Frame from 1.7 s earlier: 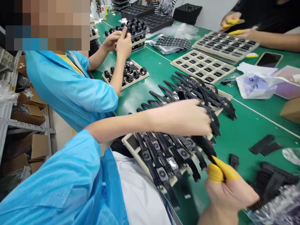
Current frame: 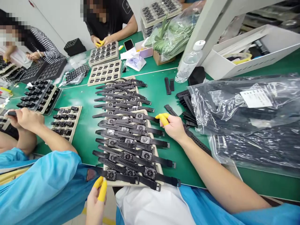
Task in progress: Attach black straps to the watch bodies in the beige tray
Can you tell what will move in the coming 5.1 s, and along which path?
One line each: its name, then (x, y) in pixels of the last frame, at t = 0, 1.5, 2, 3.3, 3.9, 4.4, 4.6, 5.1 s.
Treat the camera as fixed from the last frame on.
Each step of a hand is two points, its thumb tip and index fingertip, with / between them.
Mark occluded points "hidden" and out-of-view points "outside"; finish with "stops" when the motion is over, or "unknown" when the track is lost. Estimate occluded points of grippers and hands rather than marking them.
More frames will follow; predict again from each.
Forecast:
beige tray of strapped watches: (130, 149) (113, 93) (116, 87) (117, 97) stops
beige tray of watch bodies: hidden (135, 149) (135, 149) (135, 149) (131, 152) (130, 152) (130, 151) (129, 154)
left hand: (105, 180)/(105, 173) (96, 109)/(96, 103) (107, 96)/(105, 89) (109, 107)/(108, 102) (94, 115)/(95, 111) (27, 109)/(34, 104) (6, 110)/(12, 106) (15, 104)/(33, 106)
right hand: (159, 116)/(161, 125) (165, 109)/(161, 116) (161, 112)/(164, 120) (157, 115)/(160, 124) (149, 124)/(149, 128) (144, 127)/(145, 118) (143, 129)/(143, 118) (146, 130)/(146, 118)

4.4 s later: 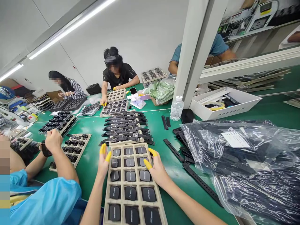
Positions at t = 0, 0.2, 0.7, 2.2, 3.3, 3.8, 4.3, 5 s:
beige tray of watch bodies: (131, 186) (132, 186) (131, 189) (133, 193) (129, 189) (134, 187) stops
black watch body: (141, 150) (141, 150) (141, 150) (141, 150) (141, 150) (141, 150) (147, 153) (152, 146)
black watch strap: (202, 183) (202, 183) (202, 183) (202, 183) (199, 174) (195, 178) (179, 174) (158, 157)
left hand: (57, 132)/(63, 129) (43, 131)/(48, 129) (51, 127)/(60, 130) (110, 142)/(111, 145) (70, 142)/(68, 137) (123, 153)/(124, 146) (144, 156)/(146, 158) (150, 148)/(156, 142)
right hand: (147, 160)/(147, 150) (146, 162)/(146, 150) (149, 163)/(148, 150) (149, 161)/(151, 153) (202, 206)/(201, 194) (198, 193)/(199, 179) (183, 178)/(180, 177) (154, 150)/(155, 155)

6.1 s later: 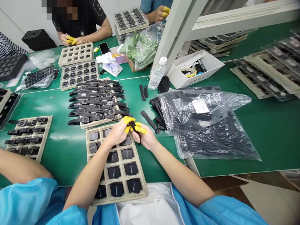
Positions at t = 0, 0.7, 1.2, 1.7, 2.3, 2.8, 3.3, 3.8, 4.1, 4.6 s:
black watch body: (131, 124) (131, 125) (113, 116) (117, 117) (131, 125) (133, 127) (133, 126) (120, 123) (121, 127) (122, 127)
black watch strap: (137, 131) (140, 131) (127, 125) (129, 129) (136, 131) (136, 132) (136, 136) (126, 124) (129, 128) (131, 129)
black watch strap: (150, 121) (150, 121) (150, 121) (150, 121) (150, 121) (150, 121) (150, 121) (150, 121) (150, 121) (143, 118)
left hand: (128, 126)/(135, 120) (130, 128)/(135, 122) (119, 116)/(117, 114) (121, 117)/(119, 112) (129, 127)/(137, 120) (132, 129)/(138, 121) (131, 129)/(139, 121) (106, 121)/(110, 120) (111, 125)/(113, 123) (108, 136)/(107, 135)
right hand: (135, 126)/(136, 130) (135, 125)/(137, 129) (132, 127)/(132, 134) (137, 124)/(138, 126) (134, 128)/(136, 129) (135, 126)/(138, 129) (134, 126)/(136, 129) (135, 126)/(135, 131) (136, 125)/(134, 125) (143, 119)/(141, 117)

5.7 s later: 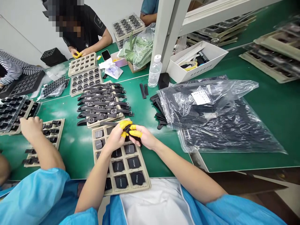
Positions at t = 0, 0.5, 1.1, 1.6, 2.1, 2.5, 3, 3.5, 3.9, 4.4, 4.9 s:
black watch strap: (135, 136) (133, 133) (132, 134) (133, 133) (133, 134) (136, 136) (133, 140) (133, 138) (132, 138) (132, 139) (131, 131)
left hand: (124, 131)/(131, 124) (125, 131)/(130, 122) (126, 134)/(130, 126) (126, 135)/(130, 127) (127, 136)/(130, 127) (122, 127)/(121, 124) (126, 129)/(128, 121) (126, 132)/(133, 124) (126, 131)/(132, 123) (129, 135)/(133, 126) (125, 133)/(127, 122)

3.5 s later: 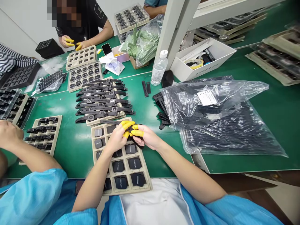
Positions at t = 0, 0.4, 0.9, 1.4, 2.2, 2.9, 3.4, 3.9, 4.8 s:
black watch body: (129, 128) (130, 128) (132, 130) (127, 127) (112, 129) stops
black watch strap: (136, 139) (135, 138) (135, 138) (136, 129) (124, 132) (99, 127) stops
black watch body: (98, 132) (98, 132) (98, 132) (98, 132) (99, 132) (99, 132) (99, 133) (114, 126) (130, 128)
black watch strap: hidden hidden hidden hidden hidden hidden (160, 117) (154, 119) (140, 139)
left hand: (127, 130)/(135, 123) (128, 130)/(134, 122) (130, 134)/(134, 125) (126, 132)/(129, 120) (98, 132)/(105, 130) (98, 133)/(100, 131) (99, 135)/(99, 136) (115, 129)/(114, 126) (126, 132)/(135, 123)
right hand: (131, 132)/(132, 133) (131, 129)/(134, 131) (131, 129)/(135, 132) (130, 132)/(133, 131) (130, 134)/(127, 133) (149, 118)/(147, 114) (162, 118)/(158, 117) (153, 114)/(150, 107) (131, 133)/(132, 135)

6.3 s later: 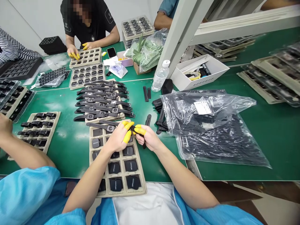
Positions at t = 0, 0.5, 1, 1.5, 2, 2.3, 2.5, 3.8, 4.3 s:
black watch body: (132, 128) (132, 129) (128, 128) (98, 118) (130, 130) (130, 129) (131, 128) (124, 126) (124, 126)
black watch strap: (142, 137) (142, 137) (141, 135) (118, 127) (136, 141) (135, 141) (135, 138) (131, 129) (134, 128)
left hand: (129, 132)/(135, 123) (130, 134)/(135, 126) (131, 131)/(131, 123) (104, 115)/(102, 116) (126, 133)/(136, 125) (127, 132)/(135, 124) (129, 132)/(135, 123) (97, 132)/(102, 131) (91, 129)/(90, 127)
right hand: (133, 128)/(137, 133) (134, 127)/(138, 133) (135, 127)/(135, 131) (130, 133)/(134, 134) (130, 134)/(133, 137) (131, 131)/(134, 134) (132, 130)/(135, 132) (131, 133)/(132, 134) (144, 127)/(145, 122)

